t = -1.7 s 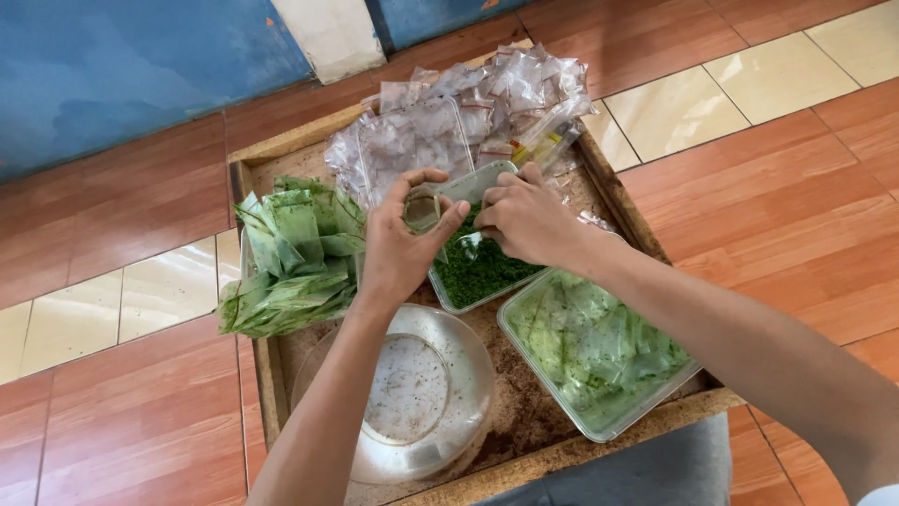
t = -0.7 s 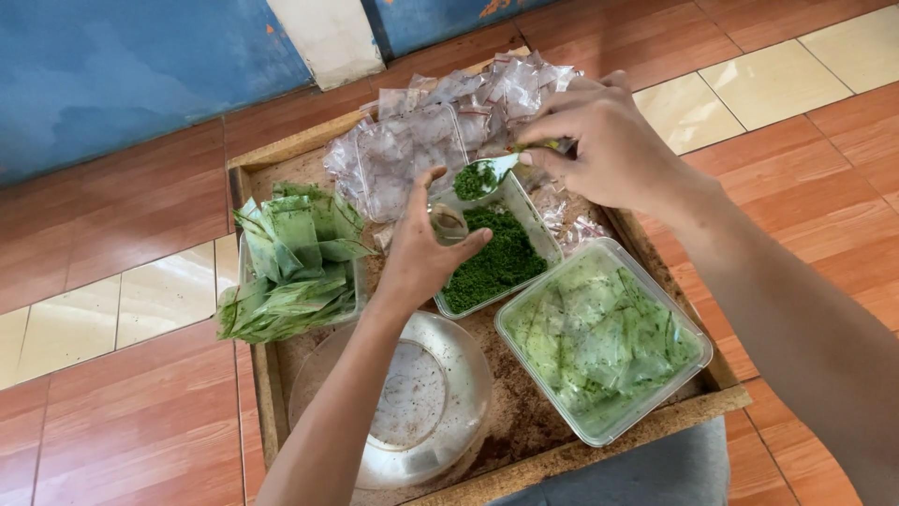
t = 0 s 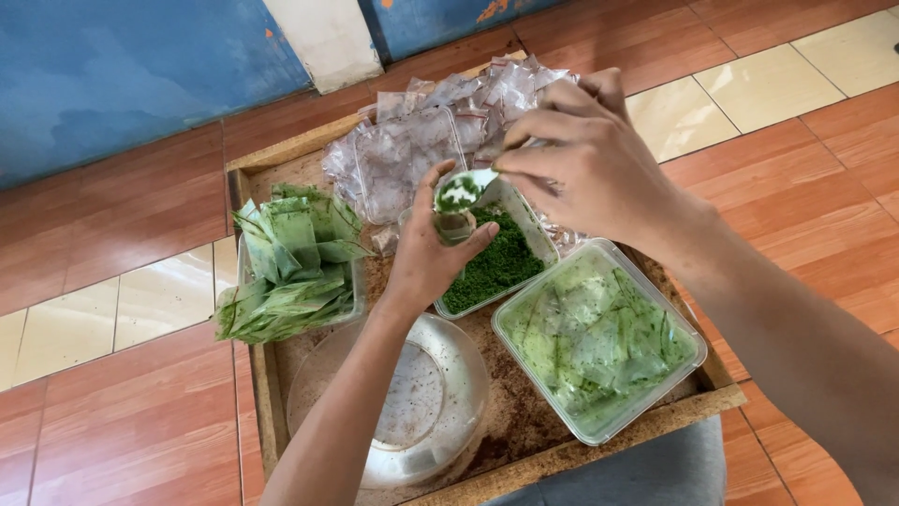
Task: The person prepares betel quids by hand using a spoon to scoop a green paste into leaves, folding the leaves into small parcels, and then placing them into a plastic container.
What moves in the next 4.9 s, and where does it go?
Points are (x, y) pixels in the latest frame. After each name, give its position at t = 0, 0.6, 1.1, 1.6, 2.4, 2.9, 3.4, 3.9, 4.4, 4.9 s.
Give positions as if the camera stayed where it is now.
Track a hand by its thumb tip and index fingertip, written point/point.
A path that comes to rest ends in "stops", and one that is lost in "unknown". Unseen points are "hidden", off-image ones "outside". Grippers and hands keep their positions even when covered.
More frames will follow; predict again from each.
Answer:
clear plastic spoon: (486, 177) (507, 177) (506, 242) (506, 215) stops
small green-stained zip bag: (454, 228) (431, 233) (438, 227) (494, 216) (508, 285) (527, 300) (533, 295) (528, 299) (419, 325) (361, 334)
left hand: (495, 233)/(458, 161) (471, 212)/(436, 162) (455, 190)/(442, 172) (506, 270)/(465, 215) (519, 337)/(476, 289) (527, 350)/(487, 300) (522, 343)/(483, 297) (518, 333)/(476, 282) (419, 327)/(374, 283) (332, 348)/(285, 313)
right hand: (500, 171)/(493, 162) (523, 176)/(517, 161) (472, 249)/(485, 233) (505, 258)/(501, 246) (534, 326)/(525, 290) (548, 332)/(544, 312) (544, 325)/(536, 288) (536, 321)/(527, 302) (538, 307)/(524, 280) (538, 307)/(526, 277)

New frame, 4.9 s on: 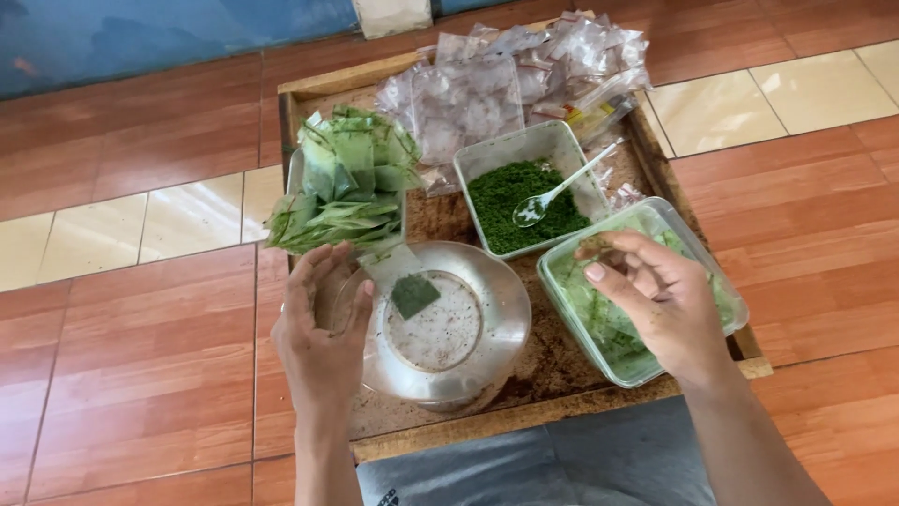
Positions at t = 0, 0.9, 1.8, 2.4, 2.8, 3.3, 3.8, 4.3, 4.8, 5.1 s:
small green-stained zip bag: (403, 281) (409, 265) (352, 173) (304, 158) (340, 181) hidden hidden hidden hidden hidden
small green-stained zip bag: hidden hidden hidden hidden hidden hidden hidden hidden (625, 287) (647, 299)
left hand: (372, 291)/(331, 248) (383, 242)/(363, 207) (314, 157)/(300, 133) (281, 173)/(270, 146) (318, 203)/(311, 183) (310, 204)/(303, 177) (304, 225)/(284, 178) (468, 345)/(459, 320) (629, 368)/(640, 365) (627, 340)/(614, 311)
right hand: (590, 278)/(580, 246) (640, 269)/(644, 239) (665, 280)/(662, 256) (667, 291)/(659, 272) (666, 295)/(657, 275) (665, 299)/(658, 277) (648, 291)/(639, 273) (599, 286)/(616, 246) (623, 261)/(621, 257) (687, 291)/(683, 290)

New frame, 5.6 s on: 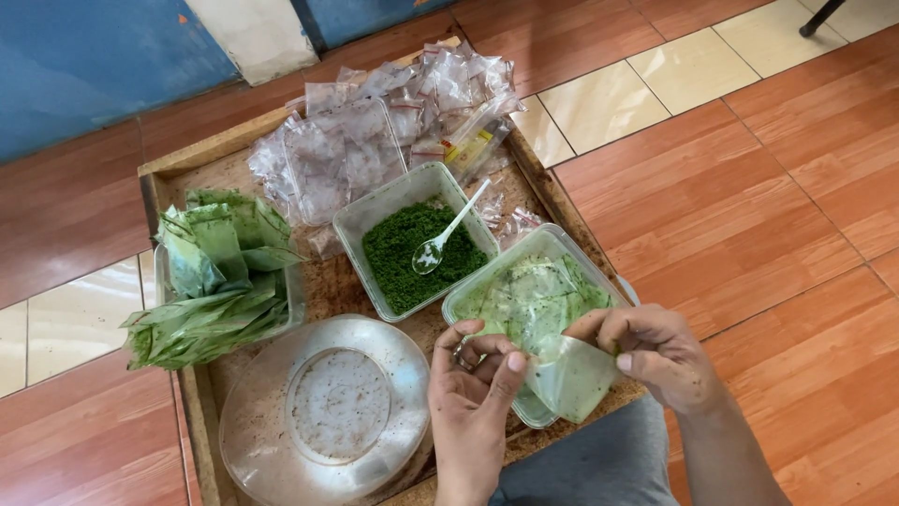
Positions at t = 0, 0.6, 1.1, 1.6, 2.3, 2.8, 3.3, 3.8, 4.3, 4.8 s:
small green-stained zip bag: (572, 377) (564, 341) (542, 310) (568, 332) (538, 382) (561, 409) (557, 410) (520, 369) (510, 356) (495, 346)
left hand: (513, 355)/(482, 326) (538, 360)/(501, 315) (515, 345)/(485, 333) (525, 374)/(501, 341) (491, 375)/(524, 312) (558, 480)/(538, 324) (566, 464)/(520, 327) (504, 360)/(499, 305) (488, 356)/(474, 305) (504, 360)/(466, 297)
right hand: (616, 355)/(606, 362) (583, 310)/(573, 292) (558, 339)/(567, 297) (592, 372)/(606, 331) (581, 388)/(609, 377) (575, 388)/(619, 377) (563, 380)/(578, 382) (545, 361)/(562, 354) (542, 347)/(543, 321) (550, 348)/(553, 315)

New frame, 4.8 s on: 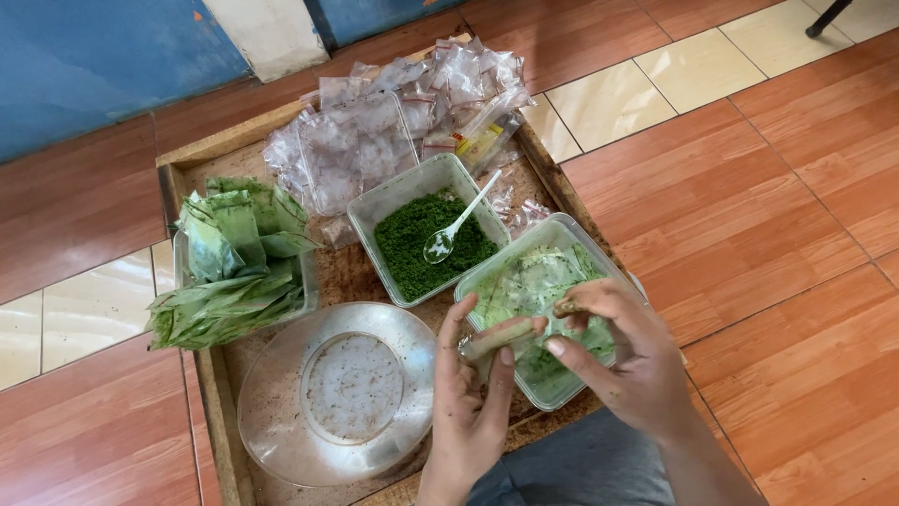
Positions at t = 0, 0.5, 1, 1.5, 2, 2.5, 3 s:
small green-stained zip bag: (500, 344) (517, 366) (507, 382) (514, 385) (518, 390) (522, 396) (528, 406)
left hand: (509, 358)/(472, 295) (539, 380)/(495, 293) (563, 395)/(537, 313) (571, 412)/(552, 338) (570, 410)/(566, 350) (572, 407)/(569, 345) (574, 442)/(547, 302)
right hand: (555, 347)/(559, 314) (548, 350)/(540, 346) (545, 372)/(536, 371) (555, 368)/(541, 387) (574, 395)/(541, 396) (560, 407)/(550, 426) (556, 422)/(553, 443)

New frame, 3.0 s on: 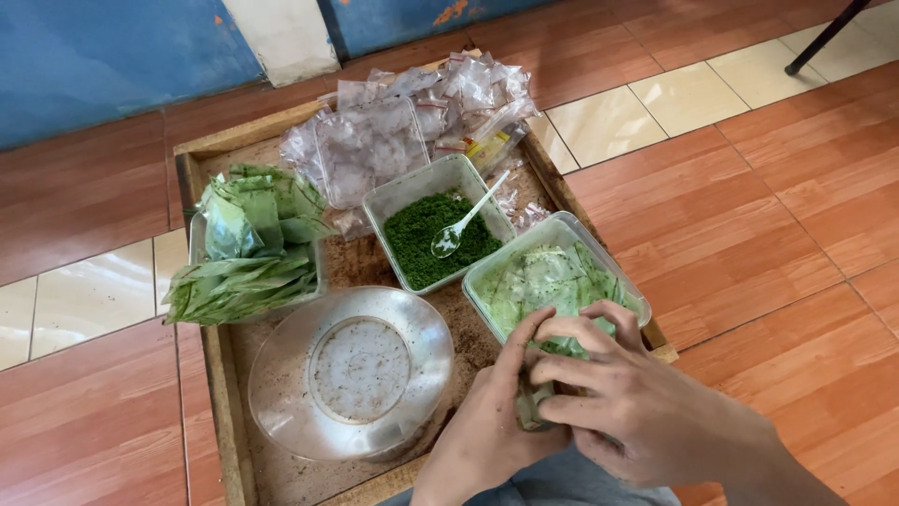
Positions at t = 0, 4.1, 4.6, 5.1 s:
small green-stained zip bag: (534, 398) (573, 358) (569, 357) (561, 351)
right hand: (561, 412)/(558, 432) (621, 381)/(606, 376) (615, 381)/(597, 373) (609, 372)/(592, 374)

